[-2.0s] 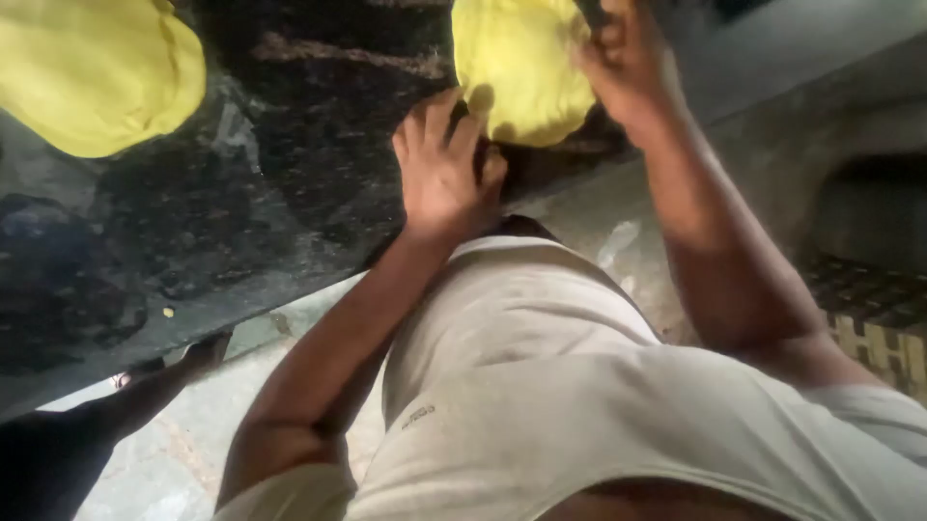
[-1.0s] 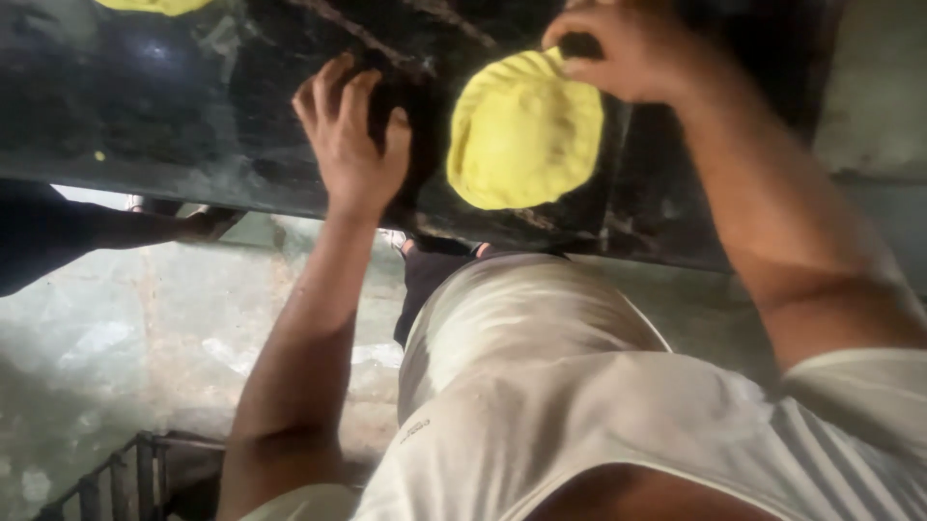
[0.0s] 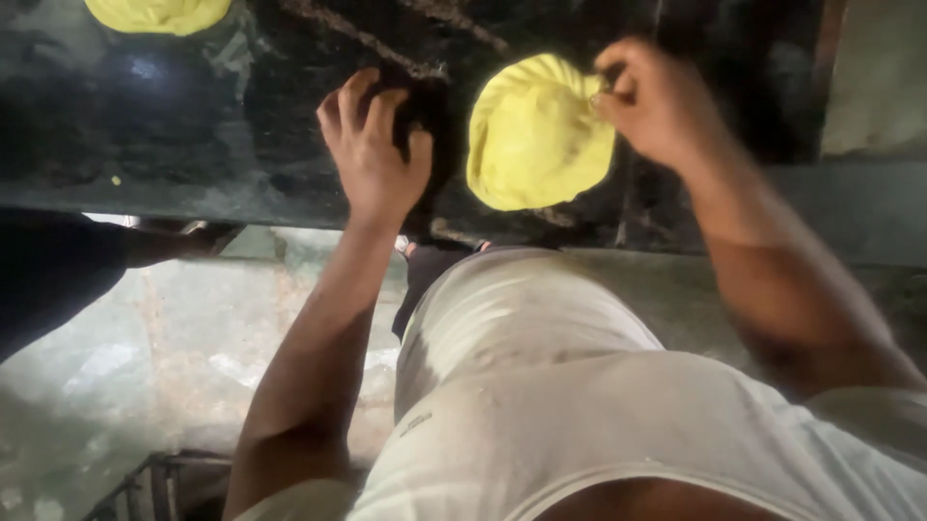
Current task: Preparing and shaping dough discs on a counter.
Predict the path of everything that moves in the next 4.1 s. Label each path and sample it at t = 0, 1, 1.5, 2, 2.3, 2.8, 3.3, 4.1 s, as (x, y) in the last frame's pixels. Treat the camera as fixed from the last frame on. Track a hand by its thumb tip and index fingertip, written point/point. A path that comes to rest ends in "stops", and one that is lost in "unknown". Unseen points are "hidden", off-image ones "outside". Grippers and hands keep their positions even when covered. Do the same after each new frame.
yellow filled dough disc: (539, 133) (516, 120) (503, 112) (516, 109) (514, 111) (525, 150) (502, 101) (481, 85)
left hand: (412, 133)/(400, 94) (396, 128)/(386, 91) (401, 127)/(395, 92) (412, 131)/(406, 94) (412, 133)/(410, 95) (550, 140)/(545, 80) (449, 123)/(389, 55) (383, 110)/(351, 66)
right hand: (597, 102)/(602, 71) (573, 129)/(578, 114) (527, 171)/(537, 146) (559, 160)/(557, 154) (506, 202)/(524, 169) (650, 162)/(647, 148) (639, 153)/(639, 135) (540, 53)/(530, 28)

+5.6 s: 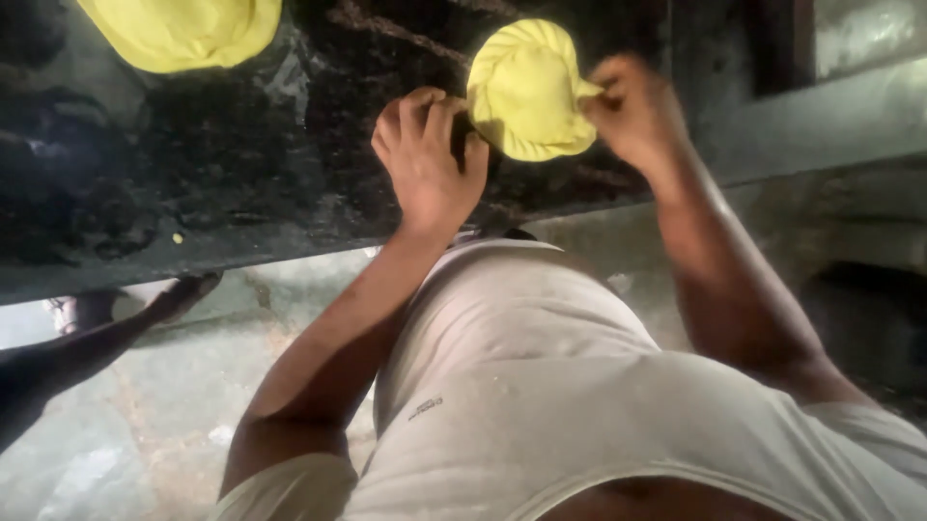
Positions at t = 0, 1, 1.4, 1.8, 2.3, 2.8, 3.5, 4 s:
yellow filled dough disc: (530, 90) (536, 90) (544, 109) (596, 128) (520, 105) (500, 108) stops
left hand: (471, 139)/(462, 107) (489, 136)/(481, 99) (583, 87)/(556, 50) (608, 126)/(609, 62) (480, 116)/(428, 67) (480, 119)/(421, 77) (469, 124)/(427, 92) (461, 126)/(430, 98)
right hand: (585, 101)/(599, 76) (584, 155)/(588, 134) (672, 111)/(670, 100) (677, 122)/(672, 109) (559, 47)/(551, 8) (579, 65)/(548, 65) (545, 77)/(540, 47) (537, 100)/(538, 75)

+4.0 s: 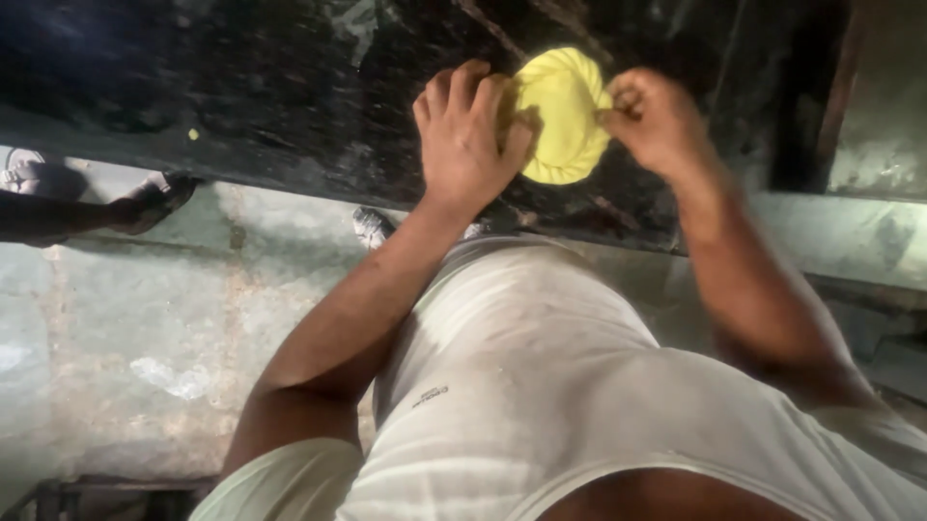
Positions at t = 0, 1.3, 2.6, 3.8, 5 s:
yellow filled dough disc: (558, 116) (565, 113) (603, 121) (627, 115) (656, 143)
left hand: (525, 118)/(503, 81) (575, 163)/(547, 85) (536, 134)/(511, 66) (554, 93)/(520, 10) (565, 87)/(559, 38)
right hand: (593, 118)/(600, 94) (617, 84)/(637, 37) (595, 32)/outside (585, 16)/outside (700, 131)/(710, 73)

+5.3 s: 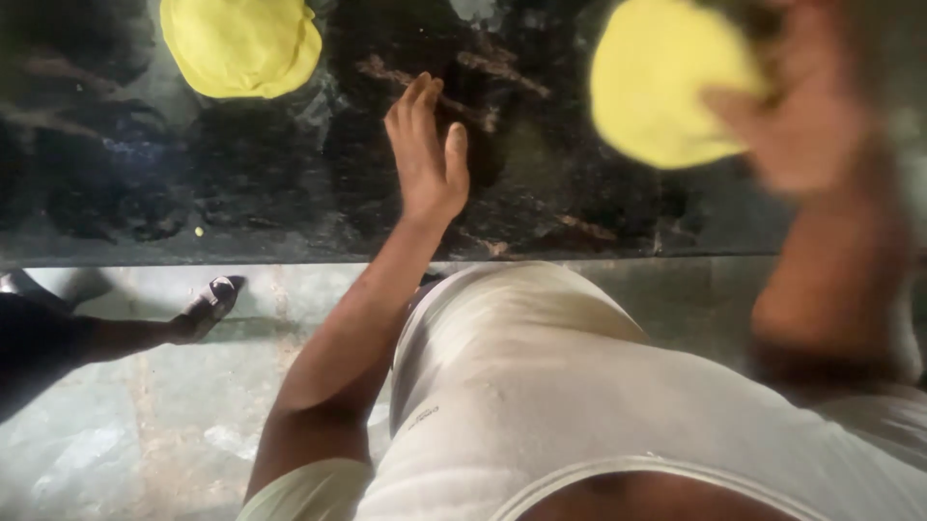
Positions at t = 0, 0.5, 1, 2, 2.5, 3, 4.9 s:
yellow filled dough disc: (678, 81) (565, 154) (545, 145) (524, 179) (895, 147) hidden hidden
left hand: (457, 125)/(435, 84) (487, 129)/(459, 70) (552, 172)/(537, 111) (476, 161)/(454, 109) (478, 146)/(453, 106) (490, 132)/(464, 104) (479, 144)/(445, 100)
right hand: (708, 90)/outside (524, 139)/(526, 73) (573, 132)/(575, 79) (554, 171)/(546, 131) outside unknown

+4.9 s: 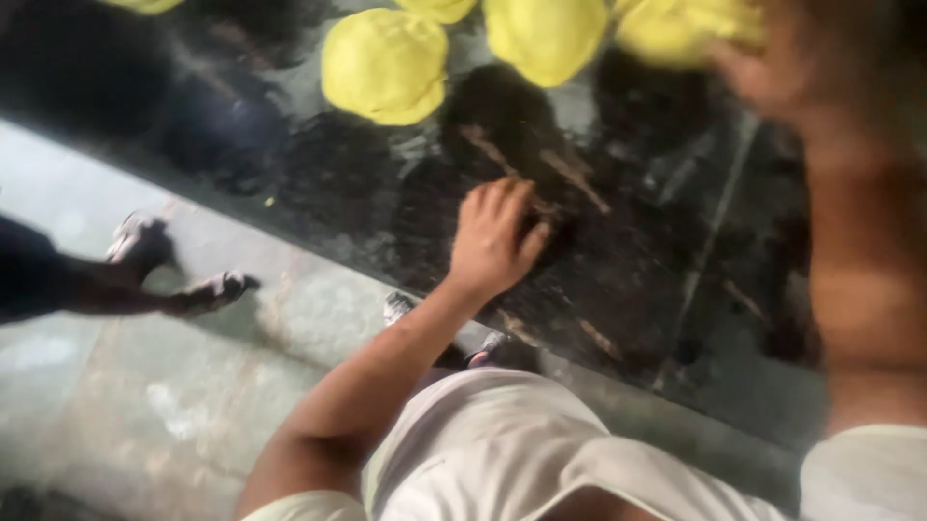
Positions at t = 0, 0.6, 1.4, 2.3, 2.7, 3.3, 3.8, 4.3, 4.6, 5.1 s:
yellow filled dough disc: hidden (608, 231) (641, 233) (653, 246) (653, 259) (657, 221) (641, 215) (625, 225) (628, 215) (622, 244)
left hand: (541, 227)/(527, 182) (585, 266)/(588, 211) (624, 299)/(625, 255) (667, 254)/(665, 211) (679, 264)/(677, 205) (612, 265)/(614, 213) (600, 279)/(593, 230) (612, 316)/(603, 267) (625, 319)/(618, 266) (605, 273)/(598, 246)

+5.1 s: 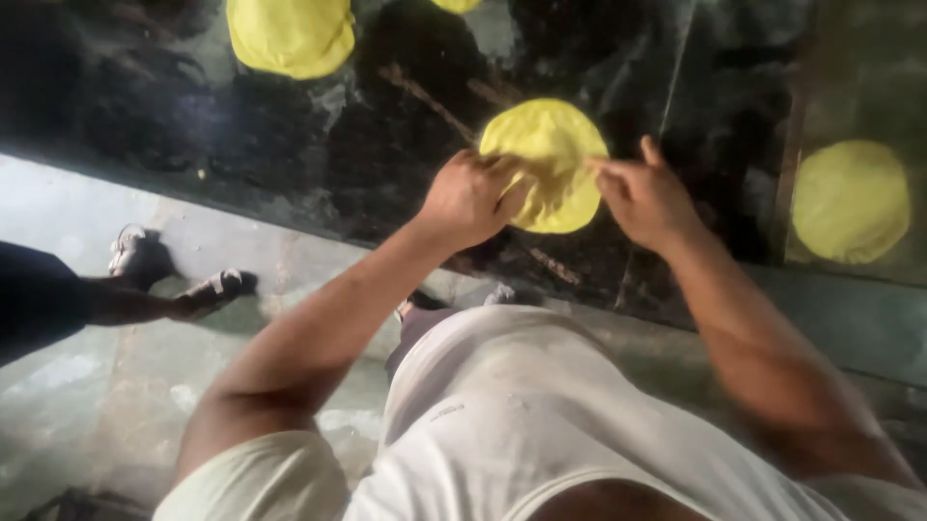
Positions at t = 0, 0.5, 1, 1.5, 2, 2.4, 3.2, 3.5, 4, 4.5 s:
yellow filled dough disc: (543, 165) (545, 169) (529, 184) (506, 181) (517, 175) (518, 175) (527, 177) (513, 172) (518, 160) (546, 158)
left hand: (525, 198)/(520, 172) (546, 180)/(542, 123) (463, 197)/(451, 155) (445, 198)/(424, 164) (435, 198)/(425, 170) (436, 200)/(427, 170) (437, 203)/(429, 175) (438, 203)/(431, 172) (442, 198)/(434, 166) (462, 198)/(462, 166)
right hand: (592, 183)/(587, 159) (564, 158)/(558, 136) (544, 127)/(541, 107) (553, 145)/(538, 139) (555, 158)/(544, 146) (562, 165)/(559, 157) (569, 165)/(579, 149) (560, 193)/(560, 174) (566, 194)/(569, 182) (592, 188)/(602, 180)

